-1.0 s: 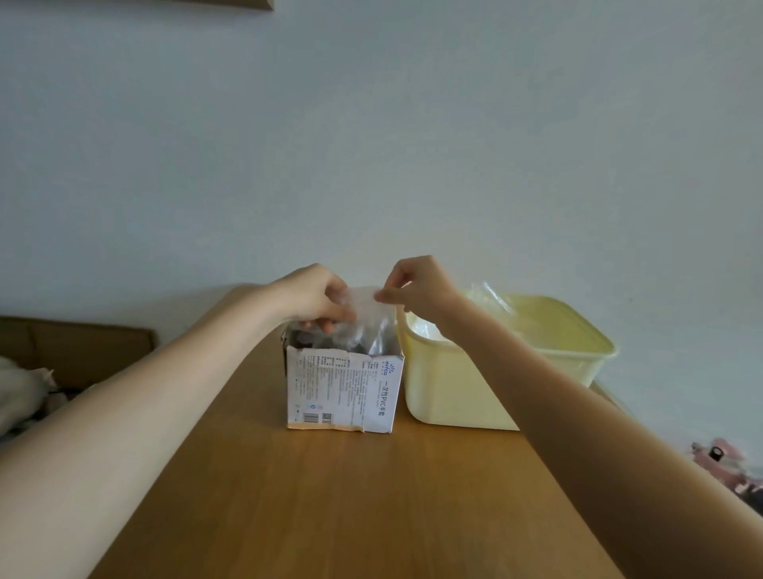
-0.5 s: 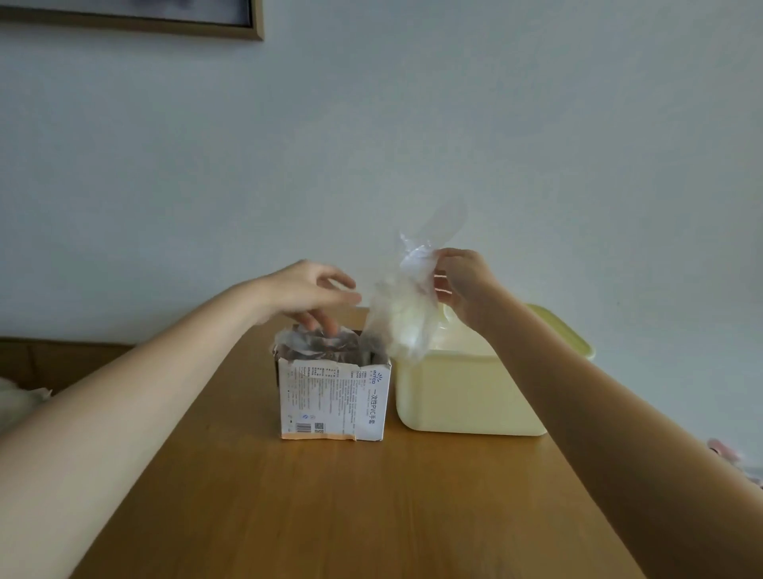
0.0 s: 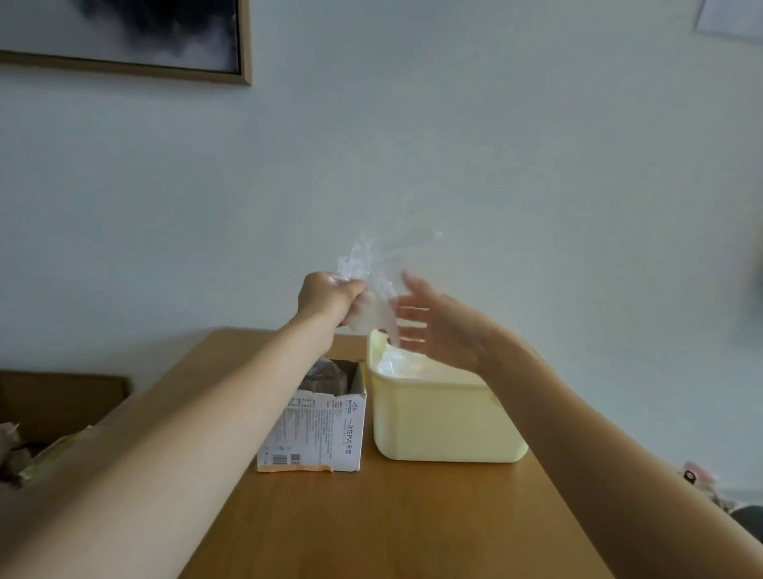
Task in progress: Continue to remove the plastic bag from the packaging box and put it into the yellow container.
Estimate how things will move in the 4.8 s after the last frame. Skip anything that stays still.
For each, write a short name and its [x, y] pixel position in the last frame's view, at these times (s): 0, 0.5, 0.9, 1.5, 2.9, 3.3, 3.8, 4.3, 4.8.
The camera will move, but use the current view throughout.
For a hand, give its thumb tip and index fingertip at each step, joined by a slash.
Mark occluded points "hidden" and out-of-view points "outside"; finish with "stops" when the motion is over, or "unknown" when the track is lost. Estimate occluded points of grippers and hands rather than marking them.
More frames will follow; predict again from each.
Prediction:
clear plastic bag: [374, 281] [392, 302] [409, 293] [418, 304] [445, 362] [432, 355] [432, 355] hidden hidden
clear plastic bag: [324, 376] [324, 376] [324, 376] [324, 376] [324, 376] [324, 376] [295, 369] [306, 314] [311, 317]
left hand: [362, 285]/[366, 289] [337, 299]/[332, 296] [423, 285]/[423, 272] [368, 288]/[358, 309] [407, 385]/[400, 384] [401, 331]/[405, 338] [312, 349]/[310, 333] [318, 275]/[300, 290] [285, 304]/[287, 296]
right hand: [396, 277]/[384, 308] [434, 290]/[444, 284] [416, 263]/[400, 267] [466, 277]/[460, 284] [456, 395]/[465, 384] [444, 362]/[444, 339] [306, 337]/[306, 342] [325, 325]/[323, 339] [381, 274]/[377, 277]

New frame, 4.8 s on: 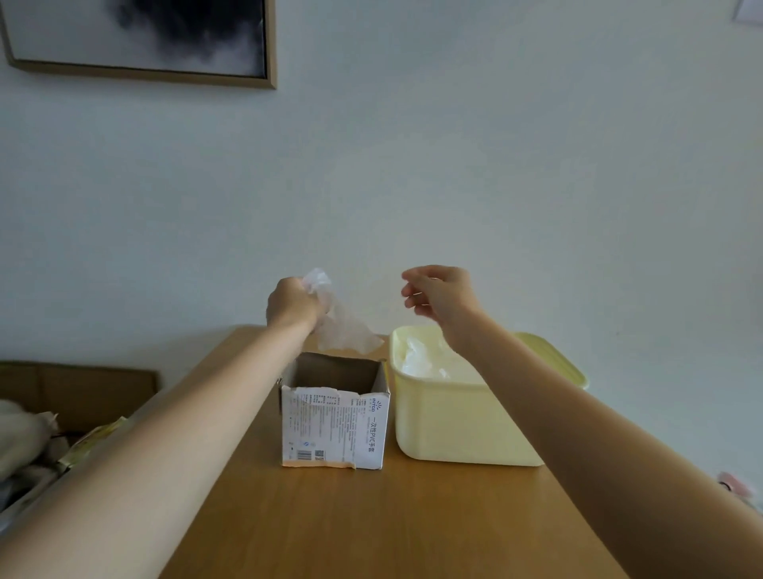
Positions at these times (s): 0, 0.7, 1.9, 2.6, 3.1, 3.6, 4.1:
clear plastic bag: [336, 316] [365, 283] [469, 303] [492, 348] [484, 352] [507, 384] [507, 384]
white cardboard packaging box: [335, 419] [335, 419] [335, 419] [335, 419] [335, 419] [336, 423] [354, 396]
left hand: [310, 303]/[312, 295] [330, 289]/[341, 299] [405, 297]/[402, 316] [451, 388]/[446, 384] [447, 380]/[451, 376] [389, 364]/[388, 367] [367, 381]/[346, 384]
right hand: [405, 274]/[401, 277] [381, 279]/[374, 285] [491, 274]/[492, 292] [498, 329]/[520, 317] [476, 386]/[475, 379] [442, 344]/[448, 346] [431, 367]/[418, 359]

